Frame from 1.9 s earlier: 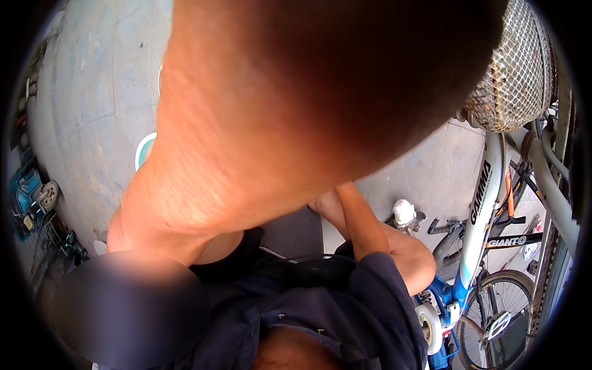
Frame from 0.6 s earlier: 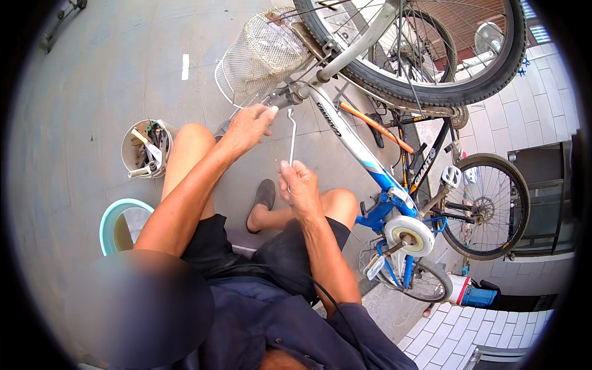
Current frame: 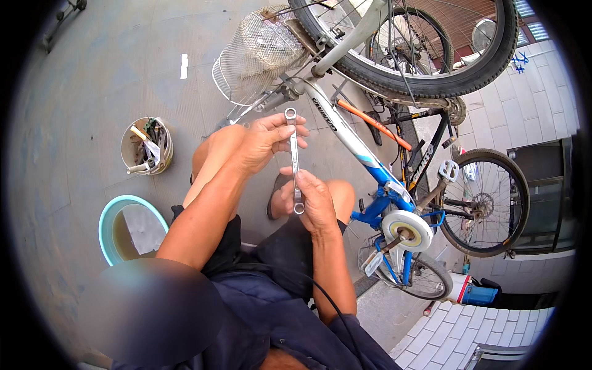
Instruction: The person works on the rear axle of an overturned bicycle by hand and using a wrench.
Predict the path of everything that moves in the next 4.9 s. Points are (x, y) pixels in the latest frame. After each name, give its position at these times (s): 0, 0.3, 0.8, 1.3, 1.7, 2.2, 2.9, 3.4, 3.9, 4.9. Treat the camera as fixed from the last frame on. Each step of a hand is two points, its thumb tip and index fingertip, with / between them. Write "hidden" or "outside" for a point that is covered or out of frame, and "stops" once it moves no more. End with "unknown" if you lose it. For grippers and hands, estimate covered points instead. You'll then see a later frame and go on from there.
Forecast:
silver double-ended ring wrench: (295, 160) (294, 166) (395, 69) (418, 24) (427, 13) (314, 106) (309, 170) (316, 163) (375, 92) (425, 10)
left hand: (293, 126)/(300, 122) (296, 129)/(306, 129) (279, 115)/(287, 118) (290, 122)/(296, 127) (294, 123)/(299, 128) (305, 129)/(312, 134) (304, 171)/(301, 167) (302, 153)/(303, 145) (292, 131)/(292, 126) (290, 128)/(292, 127)
right hand: (300, 172)/(283, 170) (300, 176)/(281, 177) (404, 91)/(397, 95) (432, 45)/(428, 49) (449, 28)/(450, 36) (324, 124)/(318, 129) (311, 169)/(327, 175) (325, 175)/(326, 188) (386, 111)/(386, 122) (442, 20)/(448, 37)

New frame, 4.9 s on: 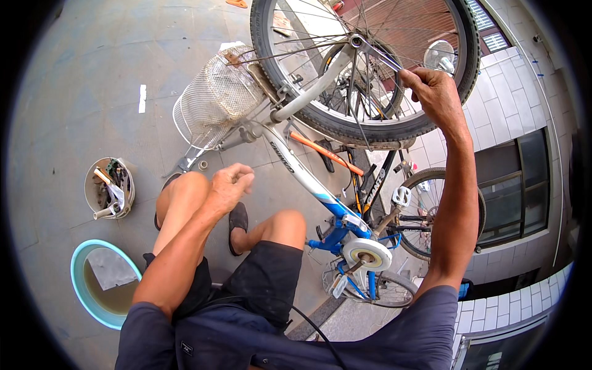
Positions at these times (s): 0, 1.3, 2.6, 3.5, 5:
silver double-ended ring wrench: (387, 61) (391, 34) (307, 58) (306, 18) (414, 37)
left hand: (251, 176)/(253, 173) (250, 177)/(251, 177) (244, 177)/(245, 177) (246, 179)/(246, 180) (247, 184)/(245, 184)
right hand: (403, 72)/(405, 85) (404, 33)/(436, 26) (282, 54)/(268, 71) outside outside

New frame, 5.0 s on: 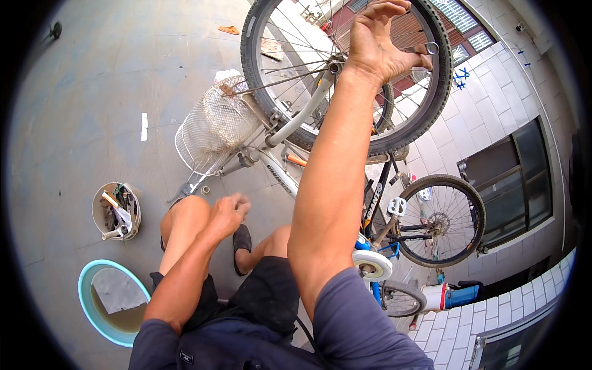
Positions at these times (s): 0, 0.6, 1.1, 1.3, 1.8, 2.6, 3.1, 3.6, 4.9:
silver double-ended ring wrench: (387, 56) (386, 69) (374, 68) (379, 71) (345, 111) (292, 93) (274, 62) (328, 29) (342, 108)
left hand: (248, 205)/(246, 206) (248, 208)/(247, 207) (251, 210)/(249, 209) (253, 211)/(249, 209) (250, 210)/(247, 206) (255, 107)/(265, 113) (239, 53)/(237, 60) outside (357, 144)/(344, 130)
right hand: (403, 8)/outside (419, 52)/(395, 36) (375, 40)/(396, 32) (402, 71)/(420, 86) (350, 138)/(350, 147) (267, 109)/(264, 122) (275, 196)/(271, 195) (247, 222)/(244, 222) (243, 224)/(244, 227)

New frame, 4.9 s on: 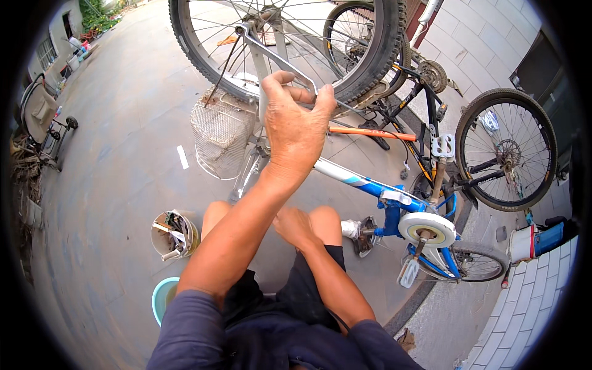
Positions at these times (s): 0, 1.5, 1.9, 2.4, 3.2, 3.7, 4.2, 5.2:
silver double-ended ring wrench: (279, 61) (220, 54) (213, 32) (228, 8) (278, 44) (287, 46) (290, 43) (291, 60)
left hand: (321, 88)/(302, 81) (187, 63)/(193, 70) (172, 26)/(175, 32) outside (349, 65)/(332, 46) (327, 34)/(335, 52) (343, 49)/(334, 57) (327, 88)/(314, 85)
right hand: (272, 214)/(278, 217) (277, 120)/(288, 108) (261, 91)/(272, 96) (258, 93)/(269, 97) (264, 92)/(279, 88) (267, 90)/(278, 96) (261, 89)/(272, 98) (286, 143)/(288, 139)

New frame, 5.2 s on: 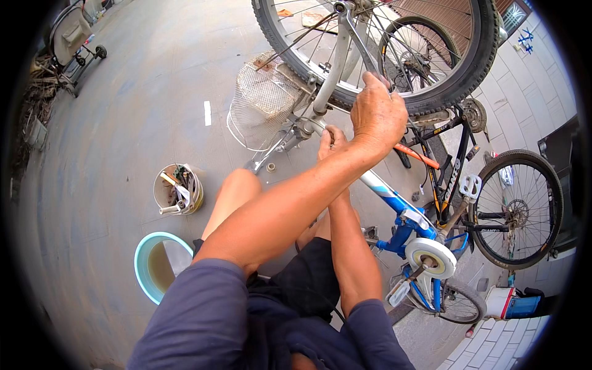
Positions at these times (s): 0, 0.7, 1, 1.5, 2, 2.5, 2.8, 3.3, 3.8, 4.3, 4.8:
silver double-ended ring wrench: (364, 52) (349, 55) (356, 56) (358, 48) (348, 53) (337, 50) (338, 51) (325, 54) (322, 52) (307, 41) (291, 34)
left hand: (391, 92)/(377, 85) (381, 101)/(341, 82) (378, 121)/(344, 95) (327, 111)/(318, 83) (314, 109)/(319, 87) (319, 109)/(317, 90) (329, 104)/(315, 83) (315, 92)/(289, 51) (316, 90)/(281, 47) (281, 65)/(280, 50) (259, 54)/(267, 62)
right hand: (324, 130)/(327, 127) (372, 90)/(356, 89) (380, 69)/(363, 80) (342, 70)/(348, 79) (319, 68)/(334, 70) (306, 59)/(335, 66) (314, 69)/(329, 71) (308, 82)/(326, 72) (304, 82)/(324, 73) (308, 76)/(324, 77) (311, 65)/(315, 76)

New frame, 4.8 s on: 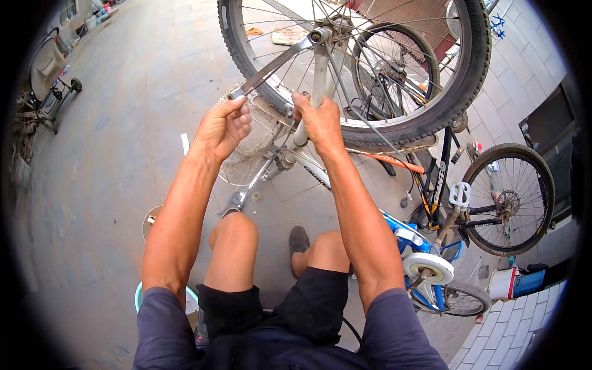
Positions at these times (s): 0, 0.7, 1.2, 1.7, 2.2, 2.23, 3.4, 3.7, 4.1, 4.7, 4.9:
silver double-ended ring wrench: (272, 67) (277, 67) (276, 67) (270, 54) (271, 15) (272, 14) outside (340, 10) outside (335, 4) (337, 4)
left hand: (239, 92)/(249, 99) (226, 73)/(242, 95) (211, 74)/(229, 82) (196, 49)/(205, 57) outside outside unknown
right hand: (295, 99)/(300, 109) (301, 86)/(302, 95) (301, 87)/(301, 99) (303, 86)/(303, 96) (303, 89)/(303, 99) (301, 89)/(302, 99) (294, 91)/(297, 100) (304, 110)/(315, 107) outside outside outside

